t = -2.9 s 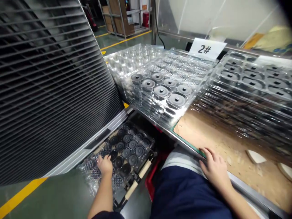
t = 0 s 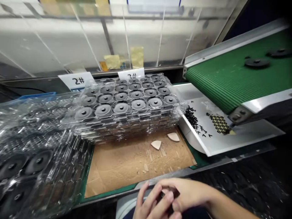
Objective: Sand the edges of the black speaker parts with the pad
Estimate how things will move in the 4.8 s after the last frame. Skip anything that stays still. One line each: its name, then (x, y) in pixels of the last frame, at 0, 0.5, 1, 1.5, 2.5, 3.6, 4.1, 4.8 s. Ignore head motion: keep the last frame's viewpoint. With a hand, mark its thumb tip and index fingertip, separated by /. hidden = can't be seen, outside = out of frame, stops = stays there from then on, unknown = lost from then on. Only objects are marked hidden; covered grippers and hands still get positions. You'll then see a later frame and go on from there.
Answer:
black oval speaker part: (169, 193) (138, 151) (134, 147) (136, 147) (145, 150) (140, 145) stops
white wedge-shaped sanding pad: (156, 145) (156, 145) (156, 148) (156, 150) (141, 140) (148, 154) (157, 152) (150, 148)
left hand: (166, 211)/(177, 210) (134, 152)/(135, 146) (128, 147)/(132, 143) (131, 147)/(133, 144) (144, 147)/(144, 142) (138, 145)/(138, 139) (134, 144)/(136, 139) (137, 146)/(134, 139)
right hand: outside/(151, 201) (155, 146)/(156, 144) (155, 146)/(155, 144) (155, 144)/(152, 144) (145, 140)/(138, 139) (152, 144)/(145, 144) (156, 149)/(151, 147) (149, 145)/(143, 146)

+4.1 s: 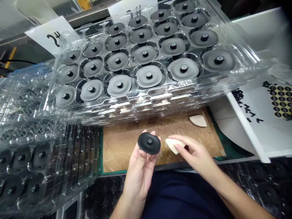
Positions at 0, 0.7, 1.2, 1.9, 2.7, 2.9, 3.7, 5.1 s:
black oval speaker part: (149, 143) (151, 151) (146, 150) (140, 144) (143, 147) (141, 146) (143, 151) (152, 166)
white wedge-shaped sanding pad: (174, 145) (169, 152) (163, 152) (173, 140) (157, 142) (152, 157) (154, 163) (154, 138)
left hand: (143, 147)/(146, 132) (149, 158)/(144, 136) (144, 156)/(138, 135) (134, 151)/(133, 135) (143, 153)/(136, 134) (144, 152)/(137, 132) (150, 152)/(144, 137) (142, 172)/(152, 145)
right hand: (174, 145)/(166, 139) (167, 154)/(157, 153) (167, 147)/(157, 147) (170, 142)/(166, 136) (155, 149)/(147, 149) (156, 148)/(148, 147) (147, 153)/(137, 157) (157, 143)/(147, 140)

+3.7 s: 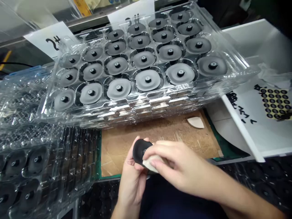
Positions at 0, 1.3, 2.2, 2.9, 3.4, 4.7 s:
black oval speaker part: (142, 152) (151, 166) (149, 163) (154, 168) (156, 161) (151, 153)
white wedge-shaped sanding pad: (153, 163) (153, 139) (145, 145) (153, 137) (159, 131) (130, 172)
left hand: (149, 152)/(143, 138) (142, 173)/(150, 145) (145, 162)/(147, 141) (151, 169)/(150, 144) (149, 169)/(154, 144) (156, 164)/(156, 149)
right hand: (146, 153)/(136, 158) (155, 143)/(146, 140) (157, 145)/(147, 136) (165, 157)/(150, 156) (161, 135)/(152, 133) (150, 157)/(132, 163)

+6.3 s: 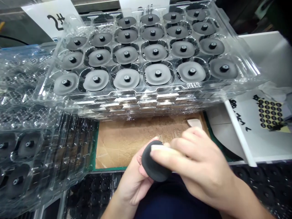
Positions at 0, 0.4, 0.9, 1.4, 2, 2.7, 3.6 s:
black oval speaker part: (156, 162) (144, 162) (150, 168) (147, 162) (143, 154) (146, 164) (154, 165)
white wedge-shaped sanding pad: (159, 150) (156, 153) (153, 157) (133, 164) (183, 152) (146, 187) (146, 138)
left hand: (156, 164)/(157, 142) (139, 168)/(144, 144) (142, 170)/(155, 148) unknown
right hand: (174, 157)/(155, 161) (165, 153)/(158, 152) (159, 159)/(142, 165) (155, 167)/(138, 169) (182, 147)/(175, 138) (153, 178)/(139, 174) (156, 147)/(142, 146)

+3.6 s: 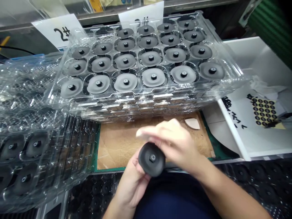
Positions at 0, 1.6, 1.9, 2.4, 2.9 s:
black oval speaker part: (152, 159) (162, 181) (157, 164) (160, 155) (162, 175)
white wedge-shaped sanding pad: (144, 134) hidden (164, 139) stops
left hand: (147, 158)/(149, 144) (161, 169)/(161, 153) (141, 163)/(157, 146) (164, 165)/(145, 141) (172, 195)/(147, 137)
right hand: (153, 141)/(140, 141) (166, 162)/(149, 168) (167, 135)/(161, 132) (175, 143)/(168, 142) (167, 180)/(161, 170)

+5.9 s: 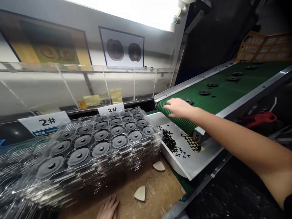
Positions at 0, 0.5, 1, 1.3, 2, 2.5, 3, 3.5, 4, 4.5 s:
black oval speaker part: hidden (162, 161) outside (119, 201) (123, 201) (135, 208) outside (130, 208) outside (127, 208)
white wedge-shaped sanding pad: (141, 194) (141, 194) (141, 194) (140, 196) (126, 200) (140, 192) (144, 195) (147, 198) (122, 204) (139, 197)
right hand: (166, 116)/(164, 111) (167, 170)/(149, 143) outside/(140, 203) (140, 198)/(138, 193) (125, 195)/(118, 200) (141, 195)/(134, 199) (133, 194)/(125, 202) (145, 201)/(139, 198) (131, 204)/(121, 208) (140, 205)/(132, 207)

